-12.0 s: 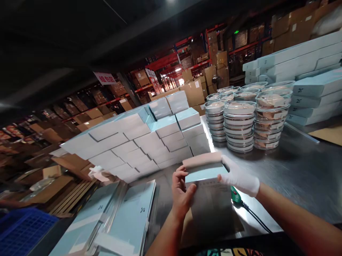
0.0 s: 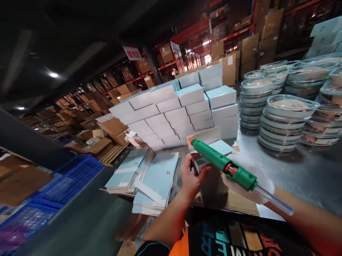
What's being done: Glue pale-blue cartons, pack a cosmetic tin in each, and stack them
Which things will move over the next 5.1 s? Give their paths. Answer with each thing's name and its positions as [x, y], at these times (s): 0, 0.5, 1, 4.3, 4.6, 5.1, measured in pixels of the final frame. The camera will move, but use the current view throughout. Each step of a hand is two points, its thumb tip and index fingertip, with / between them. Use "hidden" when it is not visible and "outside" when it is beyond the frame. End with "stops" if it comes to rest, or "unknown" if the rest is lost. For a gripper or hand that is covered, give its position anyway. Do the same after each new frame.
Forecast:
green hot glue gun: [224, 165] [241, 154] [256, 183] stops
pale-blue carton: [212, 167] [211, 173] [216, 172] [243, 152] [225, 166] [223, 182]
oval cosmetic tin with clear lid: [291, 107] [291, 107] [291, 107] [335, 132] [288, 151] [247, 169]
left hand: [209, 166]/[199, 157] [197, 161]/[190, 154] [206, 168]/[200, 158] [226, 174]/[216, 154] [216, 184]/[203, 165] [216, 194]/[203, 174]
right hand: [223, 168]/[223, 170] [237, 154]/[236, 163] [224, 149]/[218, 143] outside [289, 141]/[286, 143] [262, 151]/[260, 140]

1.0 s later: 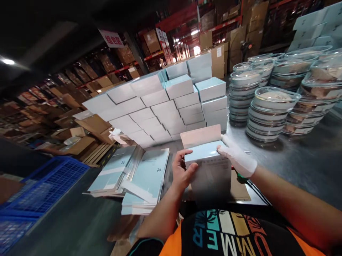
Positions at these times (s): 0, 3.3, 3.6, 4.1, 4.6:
pale-blue carton: [207, 167] [233, 145] [216, 159] [214, 175] [202, 169]
oval cosmetic tin with clear lid: [276, 98] [318, 122] [277, 143] [237, 162] [202, 164]
left hand: [197, 164]/[190, 153] [216, 167]/[207, 148] [207, 177]/[195, 159] [208, 187]/[195, 168] [199, 180]/[191, 166]
right hand: [214, 143]/[209, 137] outside [280, 133]/[276, 134] [252, 144]/[250, 132] [215, 167]/[212, 153]

